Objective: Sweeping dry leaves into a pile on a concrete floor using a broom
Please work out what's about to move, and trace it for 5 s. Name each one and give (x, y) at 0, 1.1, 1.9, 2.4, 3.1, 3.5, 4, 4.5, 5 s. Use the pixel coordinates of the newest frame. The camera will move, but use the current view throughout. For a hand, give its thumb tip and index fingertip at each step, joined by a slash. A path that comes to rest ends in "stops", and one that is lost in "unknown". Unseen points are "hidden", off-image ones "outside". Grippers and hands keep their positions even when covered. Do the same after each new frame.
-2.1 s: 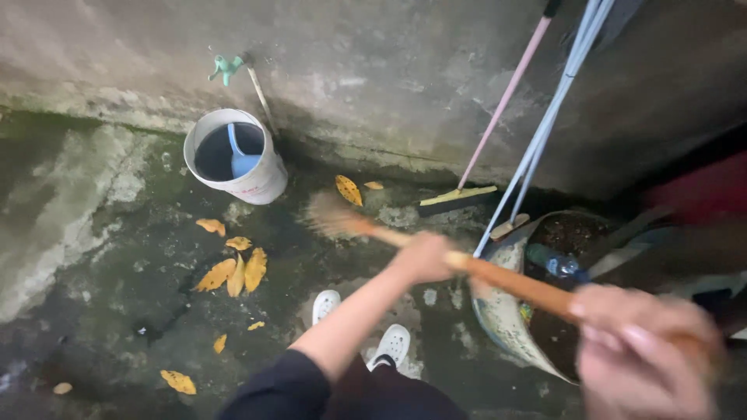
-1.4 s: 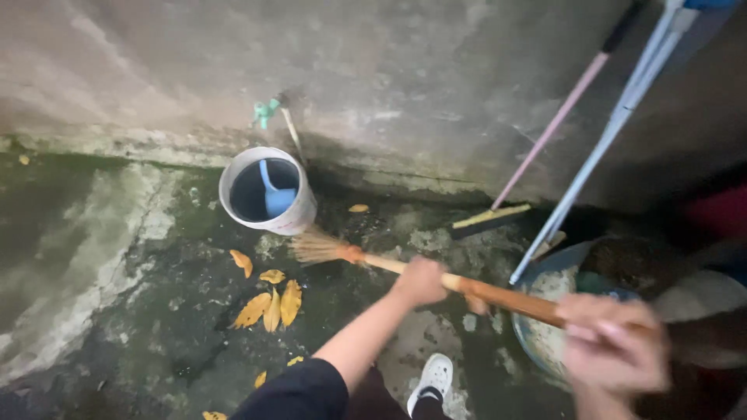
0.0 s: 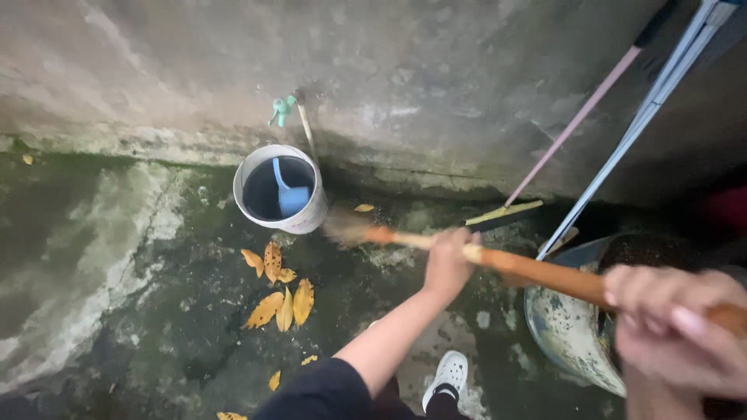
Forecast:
stick broom with orange bamboo handle: (473, 253) (455, 253) (395, 281) (406, 287) (388, 395) outside outside outside outside
large yellow leaf: (303, 301) (303, 301) (303, 301) (303, 301) (303, 301) outside (229, 330) stops
left hand: (473, 234)/(464, 249) (452, 256)/(454, 248) (412, 264)/(400, 270) (423, 261)/(412, 273) (395, 346)/(392, 346) outside/(387, 412) outside outside outside
right hand: (670, 325)/(665, 328) (571, 319)/(560, 332) (469, 373)/(473, 383) outside/(546, 419) outside outside outside outside outside

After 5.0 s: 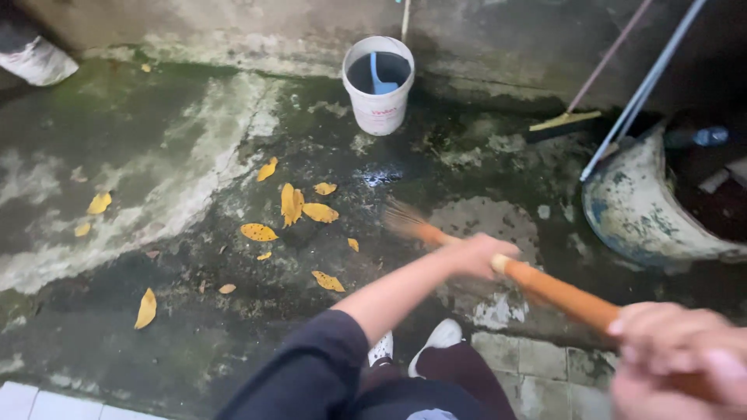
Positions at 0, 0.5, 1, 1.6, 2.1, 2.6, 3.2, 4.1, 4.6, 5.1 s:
stick broom with orange bamboo handle: (500, 264) (424, 285) (433, 365) (394, 328) (310, 294) (253, 222) (232, 214) (263, 111) (265, 72) (230, 16)
spotted orange leaf: (259, 232) (259, 232) (259, 232) (259, 232) (259, 232) (40, 209) (172, 221) stops
large yellow leaf: (287, 204) (287, 204) (287, 204) (287, 204) (287, 204) (159, 192) (105, 177) (195, 204) stops
pale narrow yellow leaf: (298, 205) (298, 205) (298, 205) (298, 205) (298, 205) (255, 194) (112, 156) (159, 172) stops
speckled yellow leaf: (328, 281) (328, 281) (328, 281) (298, 281) (232, 280) hidden hidden hidden hidden hidden
left hand: (497, 274)/(500, 267) (425, 287)/(425, 284) (434, 335)/(432, 334) (400, 302)/(402, 293) (342, 286)/(340, 280) (306, 231)/(298, 230) (278, 228)/(275, 224) (292, 146)/(297, 138) (309, 108)/(299, 107) (268, 65)/(269, 58)
right hand: (673, 356)/(672, 358) (547, 346)/(535, 360) outside outside (311, 350)/(311, 366) (243, 265)/(242, 273) (241, 232)/(230, 243) (326, 58)/(321, 75) (230, 18)/(236, 36) outside

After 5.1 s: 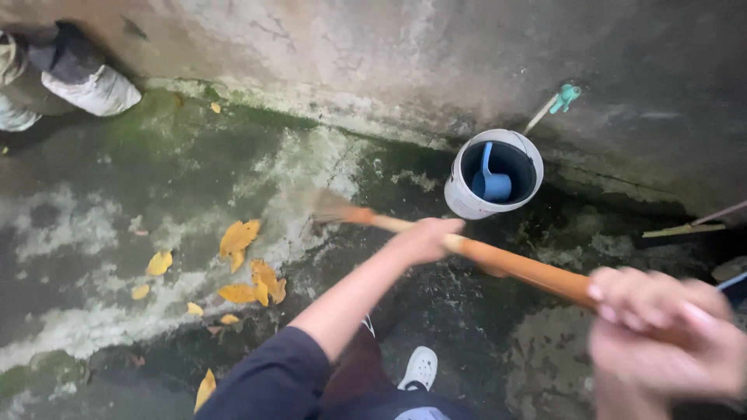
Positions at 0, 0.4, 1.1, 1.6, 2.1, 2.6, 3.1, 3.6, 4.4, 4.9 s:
stick broom with orange bamboo handle: (452, 243) (438, 220) (452, 166) (340, 138) (270, 64) (152, 71) (126, 56) outside outside outside
small pale yellow leaf: (215, 107) (215, 107) (215, 107) (215, 107) (215, 107) (215, 107) (215, 107) outside outside outside
left hand: (445, 247)/(449, 240) (450, 239)/(445, 231) (469, 190)/(463, 179) (352, 172)/(351, 164) (304, 106)/(299, 99) (214, 116)/(208, 107) (190, 94)/(183, 86) (155, 11)/(141, 2) outside/(130, 4) outside
right hand: (681, 321)/(644, 326) (493, 255)/(486, 263) (497, 179)/(508, 187) (401, 64)/(396, 84) outside outside outside outside outside outside

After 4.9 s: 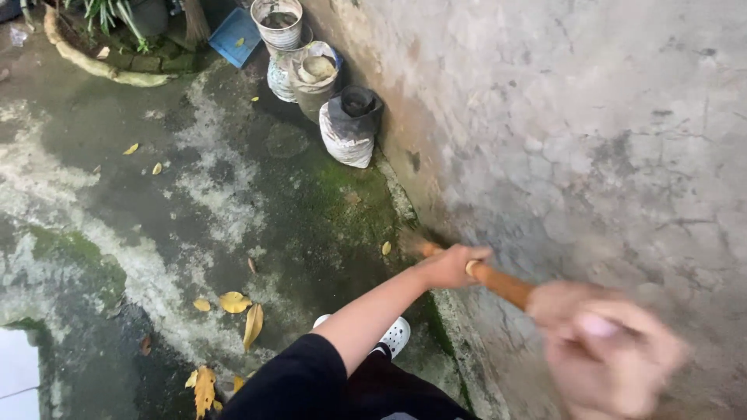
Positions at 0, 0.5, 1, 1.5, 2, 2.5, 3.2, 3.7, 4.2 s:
stick broom with orange bamboo handle: (473, 268) (409, 224) (364, 221) (378, 217) (429, 270) (335, 236) (239, 190) (201, 141) (223, 65)
left hand: (478, 279)/(481, 273) (416, 233)/(428, 214) (379, 232)/(383, 226) (399, 229)/(397, 221) (444, 275)/(445, 274) (354, 241)/(354, 229) (280, 210)/(273, 207) (251, 171)/(244, 166) (279, 113)/(275, 104)
right hand: (593, 325)/(577, 332) (608, 266)/(578, 281) (477, 227)/(455, 237) (425, 242)/(416, 253) (527, 308)/(513, 320) (477, 243)/(461, 255) (288, 138)/(284, 158) (193, 86)/(190, 100) outside

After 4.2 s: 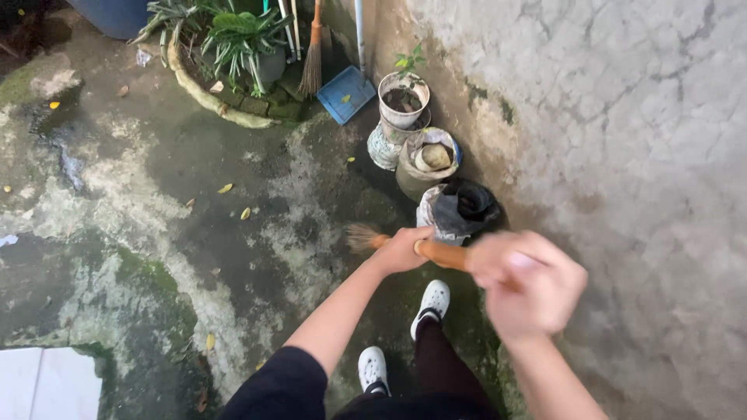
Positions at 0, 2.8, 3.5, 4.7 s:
stick broom with orange bamboo handle: (420, 247) (387, 168) (365, 165) (375, 80)
left hand: (430, 256)/(428, 246) (356, 151)/(345, 157) (406, 158)/(398, 166) (388, 113)/(382, 111)
right hand: (508, 258)/(487, 278) (377, 181)/(382, 179) (399, 158)/(391, 159) (417, 11)/(417, 12)

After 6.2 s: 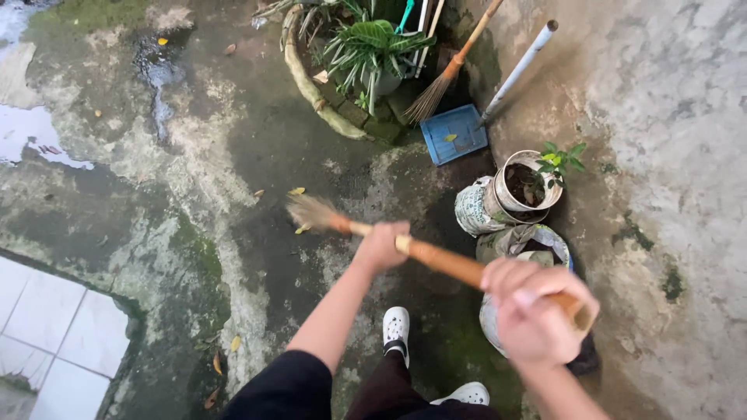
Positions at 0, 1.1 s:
stick broom with orange bamboo handle: (404, 244) (427, 127)
left hand: (403, 245)/(405, 246) (452, 137)/(444, 139)
right hand: (537, 305)/(519, 303) (485, 191)/(483, 184)

